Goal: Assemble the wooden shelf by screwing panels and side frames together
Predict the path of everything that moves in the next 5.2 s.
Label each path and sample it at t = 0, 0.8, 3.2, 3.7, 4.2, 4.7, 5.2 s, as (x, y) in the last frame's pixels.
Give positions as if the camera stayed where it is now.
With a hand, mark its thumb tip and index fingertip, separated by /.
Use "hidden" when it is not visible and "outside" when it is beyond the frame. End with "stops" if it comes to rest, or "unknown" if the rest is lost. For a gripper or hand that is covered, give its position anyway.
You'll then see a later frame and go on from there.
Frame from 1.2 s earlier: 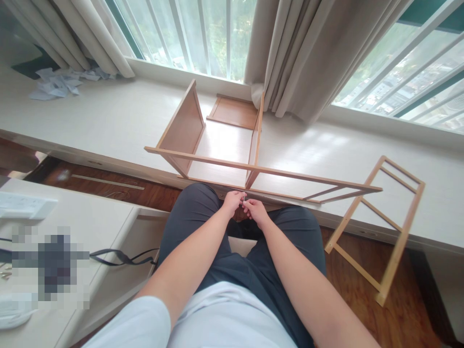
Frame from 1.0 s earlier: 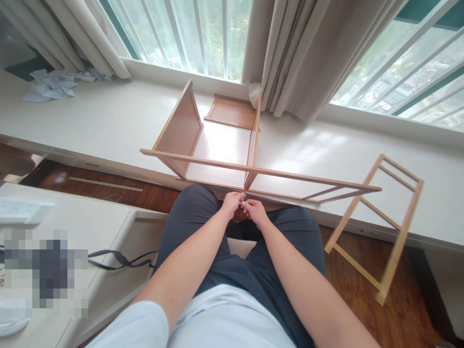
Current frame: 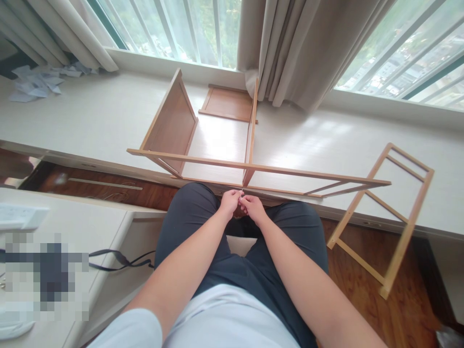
small metal hex key: (242, 195) (242, 195) (240, 193) (240, 192) (243, 193) (250, 184) (248, 183)
left hand: (244, 191)/(244, 195) (243, 192)/(245, 194) (245, 197)/(244, 195) (244, 194)/(244, 195) (249, 196)/(249, 197) (254, 186)/(253, 185) (254, 184)/(251, 184)

